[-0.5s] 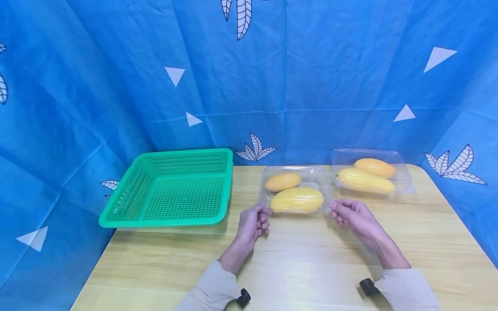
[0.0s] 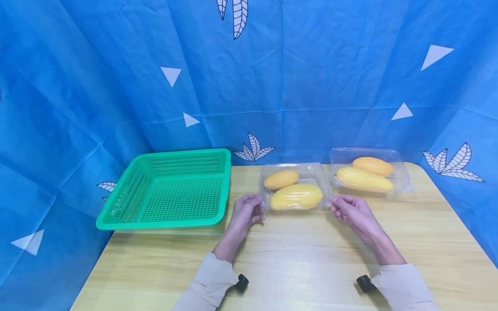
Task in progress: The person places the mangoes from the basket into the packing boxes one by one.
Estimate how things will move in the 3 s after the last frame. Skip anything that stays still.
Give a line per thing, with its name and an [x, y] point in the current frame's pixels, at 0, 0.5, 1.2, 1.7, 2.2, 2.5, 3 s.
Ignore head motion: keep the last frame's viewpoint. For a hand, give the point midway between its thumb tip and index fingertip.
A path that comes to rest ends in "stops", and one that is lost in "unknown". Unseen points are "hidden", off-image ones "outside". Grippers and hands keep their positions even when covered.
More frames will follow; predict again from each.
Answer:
right hand: [328, 202] [332, 200] [285, 211] [264, 208] stops

